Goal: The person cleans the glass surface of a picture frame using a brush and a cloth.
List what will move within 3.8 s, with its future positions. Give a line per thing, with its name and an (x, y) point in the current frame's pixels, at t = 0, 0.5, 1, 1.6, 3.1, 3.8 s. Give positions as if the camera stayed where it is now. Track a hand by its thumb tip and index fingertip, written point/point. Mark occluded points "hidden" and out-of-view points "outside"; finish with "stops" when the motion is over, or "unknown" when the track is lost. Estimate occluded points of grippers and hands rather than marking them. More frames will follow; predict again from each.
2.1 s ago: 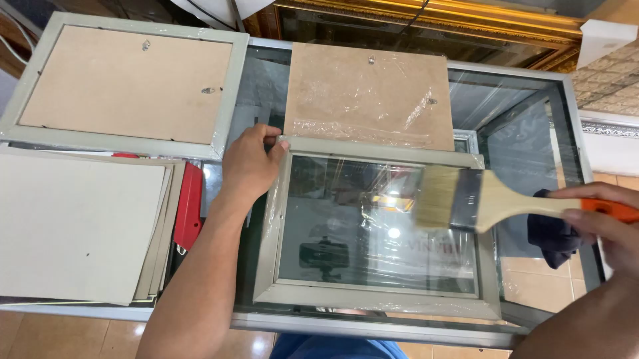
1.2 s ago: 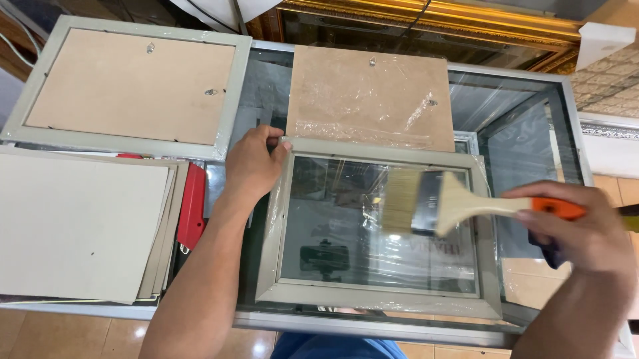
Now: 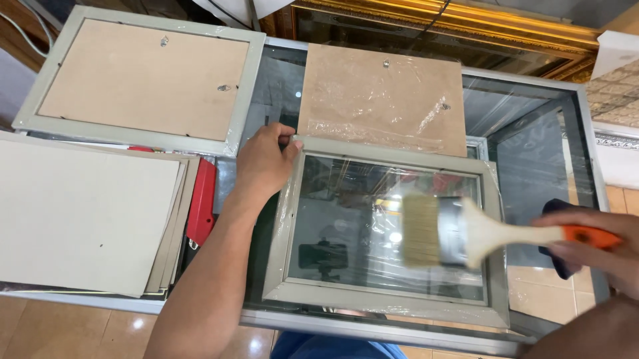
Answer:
wide paintbrush with orange-tipped wooden handle: (489, 233) (384, 232) (406, 227) (402, 227) (525, 220) (425, 226)
right hand: (554, 247)/(538, 229) (442, 251)/(427, 226) (459, 242)/(446, 218) (457, 244)/(443, 219) (589, 239)/(582, 222) (481, 243)/(470, 219)

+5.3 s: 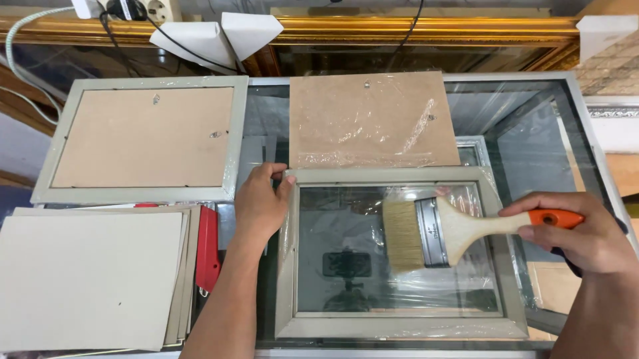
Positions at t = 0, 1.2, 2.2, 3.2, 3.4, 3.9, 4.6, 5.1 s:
wide paintbrush with orange-tipped wooden handle: (467, 228) (484, 226) (491, 225) (434, 210) (381, 230) (469, 220) (492, 210) (412, 238)
left hand: (293, 176)/(283, 169) (292, 176)/(282, 168) (292, 175)/(282, 167) (288, 177)/(279, 169) (290, 176)/(281, 170) (290, 177)/(282, 170) (291, 174)/(278, 159) (393, 263)/(385, 219)
right hand: (532, 232)/(517, 213) (544, 232)/(528, 216) (565, 233)/(547, 213) (491, 225)/(479, 206) (436, 244)/(423, 225) (527, 226)/(510, 211) (555, 218)/(536, 204) (400, 255)/(397, 211)

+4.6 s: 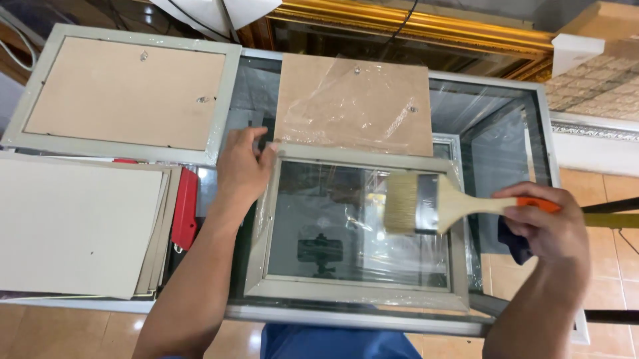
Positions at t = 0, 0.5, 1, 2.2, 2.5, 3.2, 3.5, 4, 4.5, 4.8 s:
wide paintbrush with orange-tipped wooden handle: (459, 204) (384, 219) (342, 134) (388, 174) (397, 253) (451, 223) (444, 212) (315, 243) (452, 236) (341, 201)
left hand: (275, 148)/(264, 132) (362, 240)/(360, 200) (282, 133)/(275, 133) (289, 140)/(275, 143) (290, 139)/(275, 142) (290, 138)/(276, 143) (290, 137)/(275, 143) (290, 137)/(277, 142) (285, 129)/(274, 133) (277, 127)/(272, 127)
right hand: (512, 216)/(498, 203) (370, 234)/(373, 193) (329, 167)/(328, 151) (386, 187)/(383, 172) (397, 268)/(388, 257) (452, 238)/(440, 227) (448, 225)/(444, 203) (313, 265)/(312, 229) (432, 240)/(438, 221) (336, 206)/(338, 188)

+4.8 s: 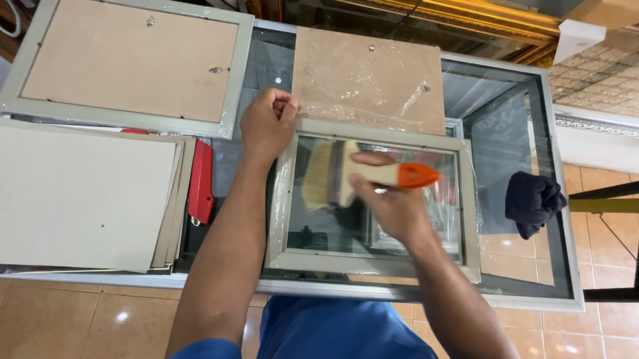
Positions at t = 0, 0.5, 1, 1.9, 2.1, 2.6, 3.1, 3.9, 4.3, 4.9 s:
wide paintbrush with orange-tipped wooden handle: (363, 174) (359, 141) (531, 154) (343, 229) (335, 150) (363, 141) (387, 166) (451, 176) (483, 282) (371, 189)
left hand: (294, 100)/(288, 100) (289, 96)/(285, 99) (296, 103)/(289, 102) (293, 99)/(288, 98) (297, 101)/(289, 100) (297, 102)/(289, 98) (297, 101)/(288, 97) (306, 107)/(294, 101) (311, 106)/(296, 94) (376, 196)/(374, 178)
right hand: (359, 178)/(360, 161) (359, 152)/(359, 131) (504, 158)/(508, 134) (340, 243)/(325, 233) (334, 177)/(321, 162) (362, 172)/(352, 160) (389, 180)/(376, 165) (450, 198)/(436, 188) (478, 287)/(463, 261) (465, 135)/(468, 122)

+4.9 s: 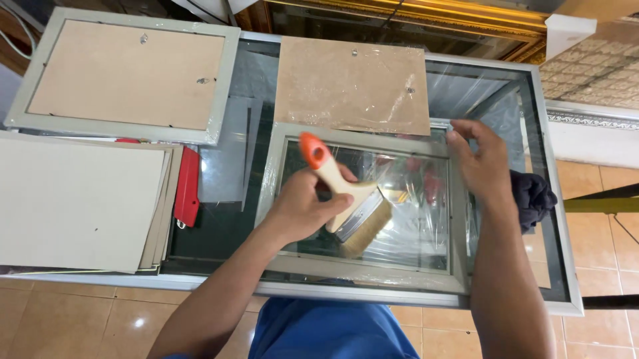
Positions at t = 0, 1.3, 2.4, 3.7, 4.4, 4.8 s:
wide paintbrush with orange-tipped wooden handle: (346, 194) (393, 178) (394, 162) (348, 160) (351, 145) (322, 156)
left hand: (351, 202)/(351, 184) (395, 185)/(394, 174) (396, 158)/(399, 150) (357, 159)/(357, 151) (361, 143)/(361, 133) (310, 174)/(326, 163)
right hand: (446, 138)/(450, 126) (451, 124)/(436, 134) stops

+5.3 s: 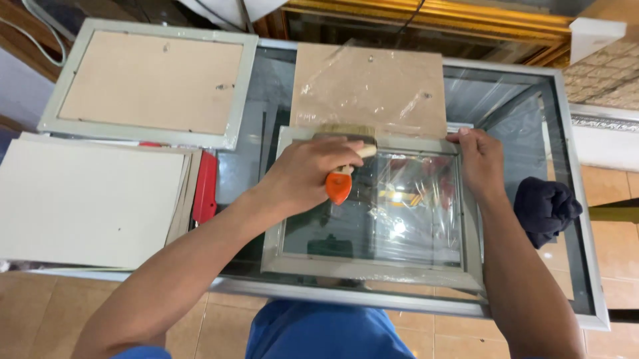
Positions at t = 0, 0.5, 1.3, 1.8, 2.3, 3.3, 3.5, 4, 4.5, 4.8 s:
wide paintbrush with orange-tipped wooden handle: (344, 160) (400, 174) (459, 251) (465, 126) (434, 128) (363, 110) (358, 176) (342, 174) (342, 168) (344, 98)
left hand: (341, 188)/(352, 178) (393, 194)/(412, 192) (460, 263)/(467, 260) (490, 142)/(486, 128) (439, 146)/(437, 136) (377, 126)/(369, 122) (369, 171)/(368, 165) (351, 171)/(351, 164) (350, 173)/(350, 166) (355, 117)/(358, 110)
right hand: (461, 134)/(450, 141) (466, 130)/(453, 139) (495, 123)/(458, 131) (503, 126)/(472, 130) (499, 124)/(464, 128) stops

